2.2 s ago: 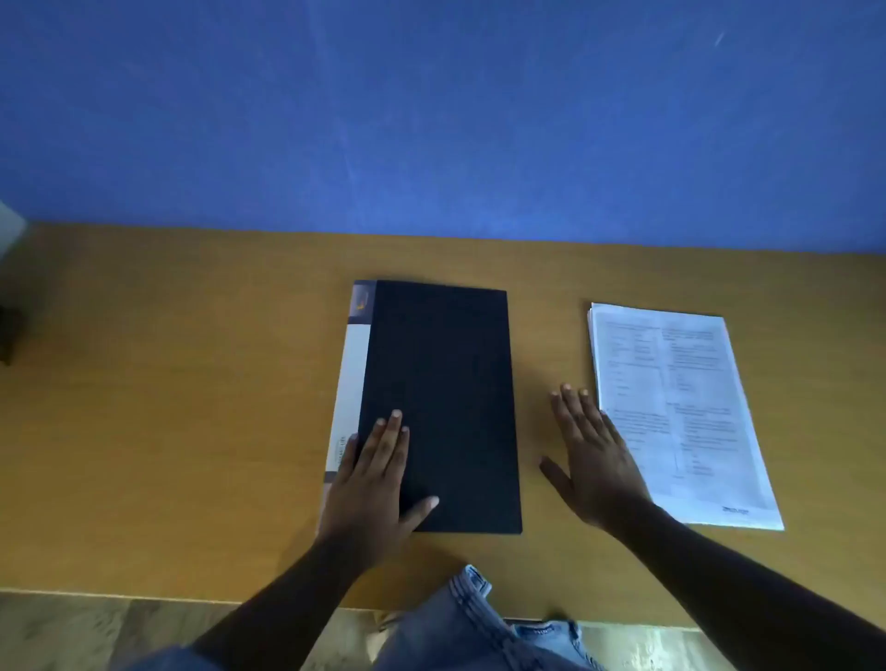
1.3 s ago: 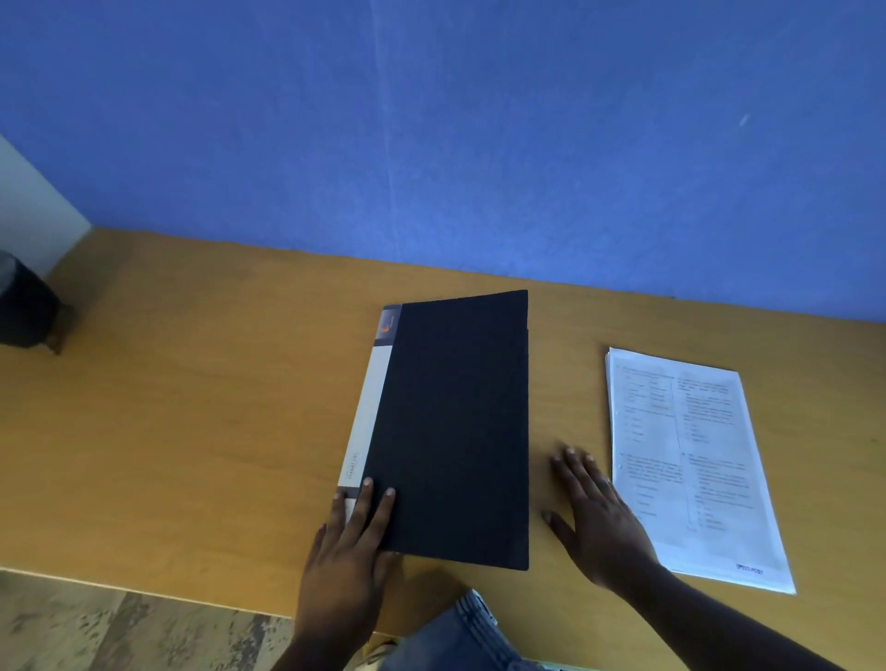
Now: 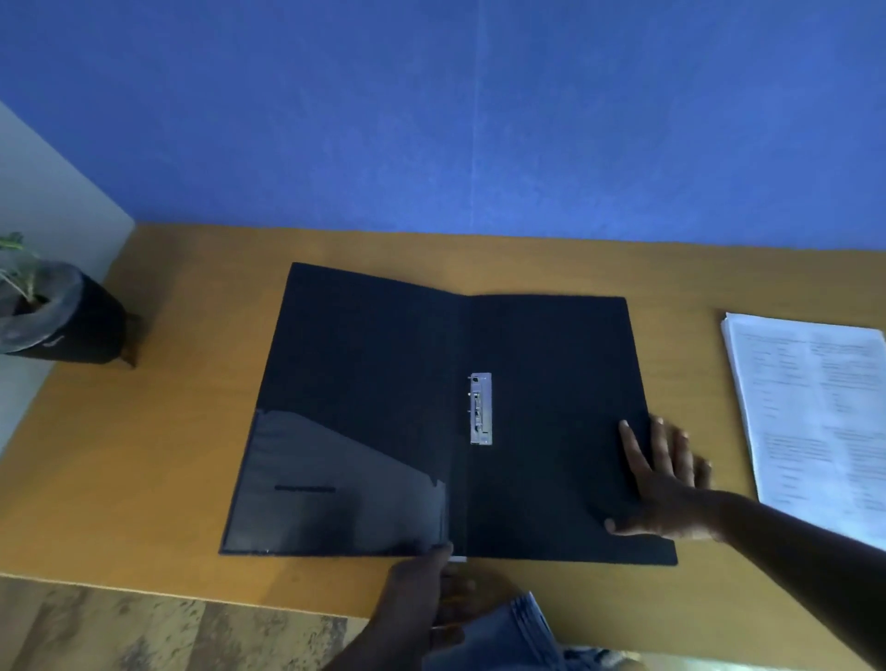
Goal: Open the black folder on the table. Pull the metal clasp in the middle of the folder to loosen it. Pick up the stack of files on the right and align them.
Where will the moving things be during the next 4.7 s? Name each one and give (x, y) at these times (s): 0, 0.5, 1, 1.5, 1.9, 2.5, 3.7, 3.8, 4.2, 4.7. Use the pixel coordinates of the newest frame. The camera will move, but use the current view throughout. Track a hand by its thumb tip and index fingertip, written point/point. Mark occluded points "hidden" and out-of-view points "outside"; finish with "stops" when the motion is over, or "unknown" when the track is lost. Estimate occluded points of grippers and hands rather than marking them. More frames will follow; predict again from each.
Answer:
left hand: (447, 542)/(468, 574) (468, 435)/(450, 438) (480, 439)/(442, 425) (494, 402)/(454, 405) (472, 341)/(473, 353) (568, 424)/(560, 422) (792, 506)/(783, 465) (793, 505)/(785, 465) (799, 509)/(785, 463) (803, 513)/(785, 465)
right hand: (600, 534)/(622, 421) (603, 529)/(620, 425) (606, 532)/(619, 425) (608, 532)/(618, 425) (610, 531)/(619, 422) (613, 509)/(628, 421) outside outside outside outside

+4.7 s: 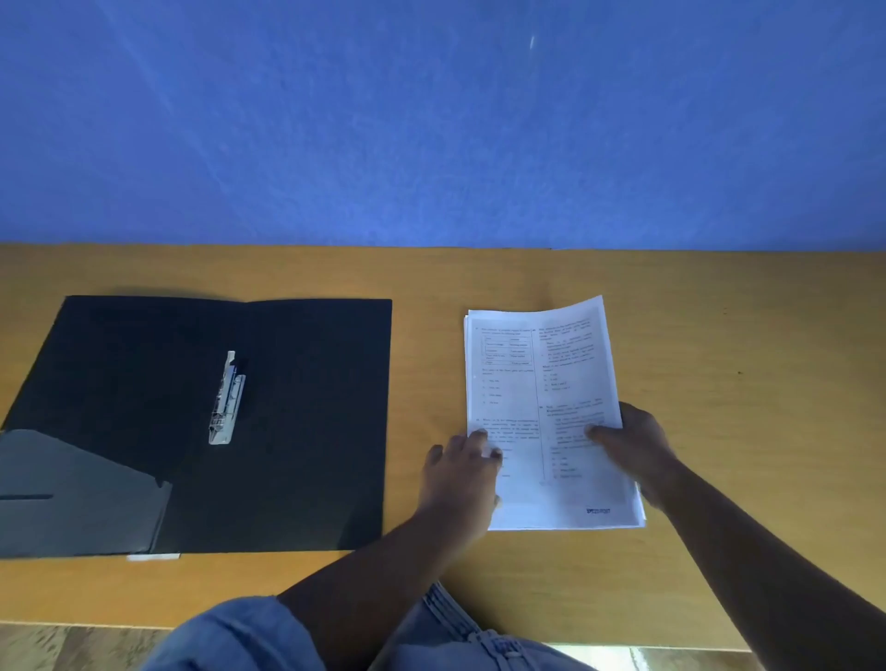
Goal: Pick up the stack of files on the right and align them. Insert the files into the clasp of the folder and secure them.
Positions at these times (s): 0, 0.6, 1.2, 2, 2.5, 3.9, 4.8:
stack of printed papers: (545, 415) (440, 380) (245, 386) (338, 398) (335, 402) (316, 407) (303, 402)
left hand: (494, 489)/(495, 447) (360, 388)/(363, 373) (100, 388)/(83, 350) (176, 356)/(173, 346) (186, 403)/(182, 400) (320, 516)/(351, 473) (220, 521)/(253, 452)
right hand: (588, 432)/(583, 417) (479, 422)/(477, 398) (275, 412)/(272, 412) (353, 400)/(349, 390) (349, 402)/(350, 394) (360, 314)/(347, 297) (305, 311)/(275, 291)

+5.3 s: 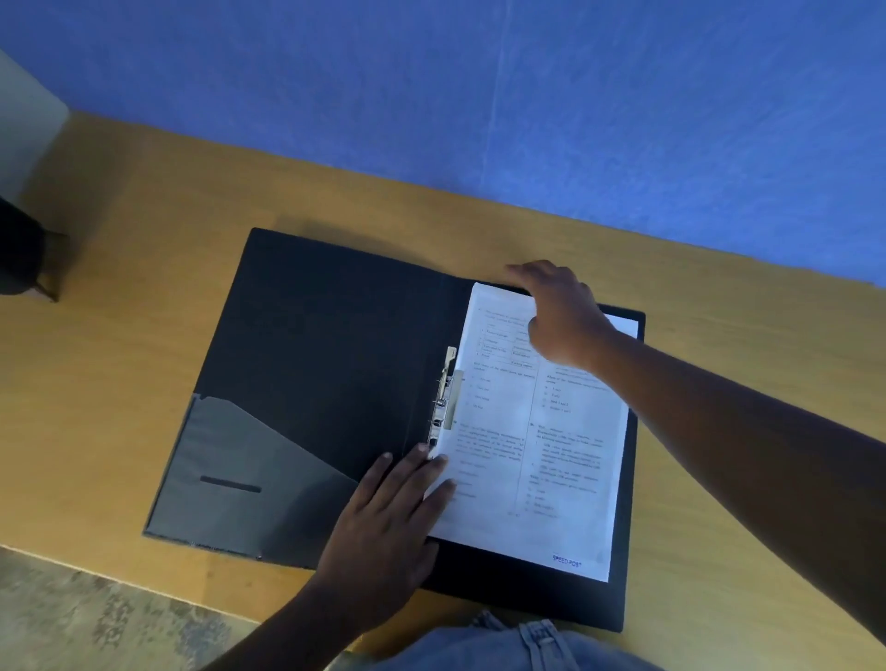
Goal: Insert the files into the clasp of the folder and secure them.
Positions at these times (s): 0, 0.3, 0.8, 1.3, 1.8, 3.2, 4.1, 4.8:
left hand: (435, 549)/(449, 489) (538, 575)/(570, 517) unknown
right hand: (552, 318)/(511, 262) (656, 318)/(622, 276) (644, 340)/(618, 301) (637, 339)/(605, 303) (626, 344)/(608, 297) (629, 451)/(614, 420) stops

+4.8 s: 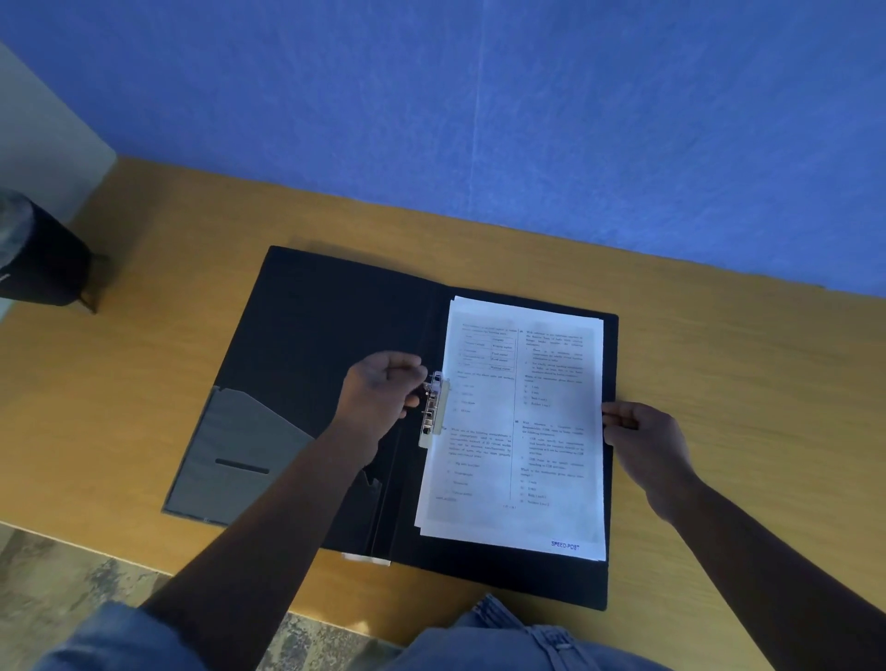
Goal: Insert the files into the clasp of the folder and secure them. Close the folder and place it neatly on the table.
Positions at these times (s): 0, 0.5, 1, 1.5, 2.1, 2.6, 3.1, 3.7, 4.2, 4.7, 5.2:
black folder with metal clasp: (410, 418) (410, 418) (410, 418) (410, 418) (410, 418) (410, 418) (412, 439) (415, 441) (415, 441) (401, 441) (490, 457)
stack of printed papers: (518, 422) (516, 422) (517, 421) (517, 420) (516, 420) (516, 420) (519, 429) (516, 433) (524, 440) stops
left hand: (419, 368)/(420, 364) (456, 505)/(431, 470) (427, 539)/(435, 501) (423, 529)/(443, 508) (419, 390)/(421, 416) (431, 409)/(416, 425) (432, 449)/(408, 450) (428, 451)/(393, 464) (299, 408)/(282, 417) (158, 446)/(162, 436) (457, 523)/(460, 499)
right hand: (609, 430)/(595, 406) (604, 428)/(596, 408) (605, 431)/(599, 407) (605, 435)/(592, 405) (605, 437)/(596, 406) (606, 437)/(596, 407) (609, 438)/(597, 408) (607, 438)/(595, 409) (609, 438)/(609, 420) (539, 477)/(532, 459) (541, 564)/(508, 517)

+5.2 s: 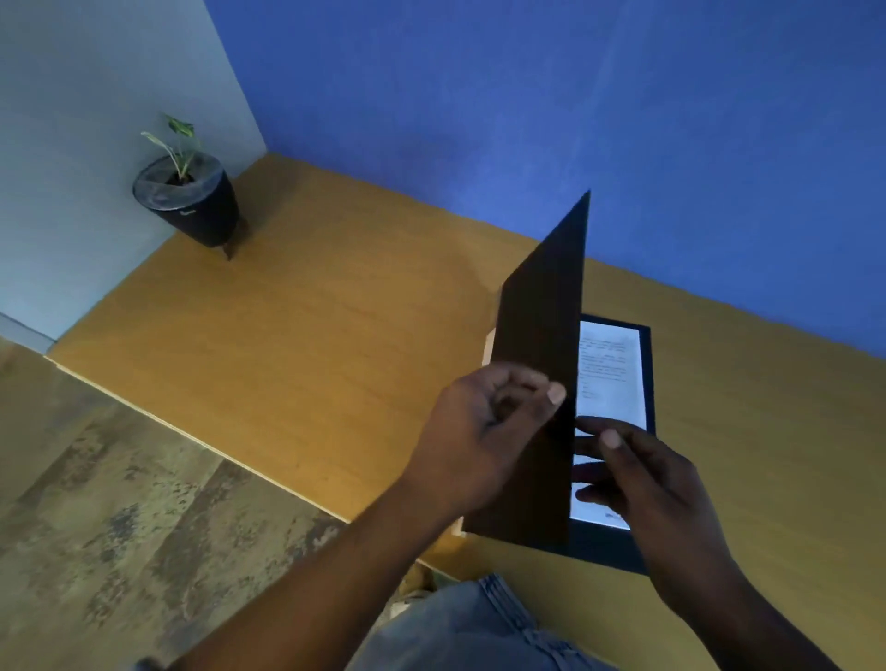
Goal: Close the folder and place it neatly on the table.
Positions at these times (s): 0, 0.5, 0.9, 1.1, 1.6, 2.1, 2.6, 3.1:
black folder with metal clasp: (554, 401) (577, 428) (569, 431) (578, 426) (503, 350) (447, 320) (444, 307) (441, 300)
left hand: (555, 388)/(552, 386) (507, 471)/(478, 462) (518, 453)/(506, 467) (530, 435)/(524, 442) (439, 354)/(432, 356) (380, 333)/(358, 315) (393, 363)/(374, 339) (391, 354)/(373, 330)
right hand: (608, 439)/(576, 422) (663, 514)/(685, 451) (634, 531)/(661, 490) (653, 507)/(657, 489) (586, 382)/(574, 373) (502, 357)/(512, 347) (446, 412)/(489, 353) (449, 405)/(490, 347)

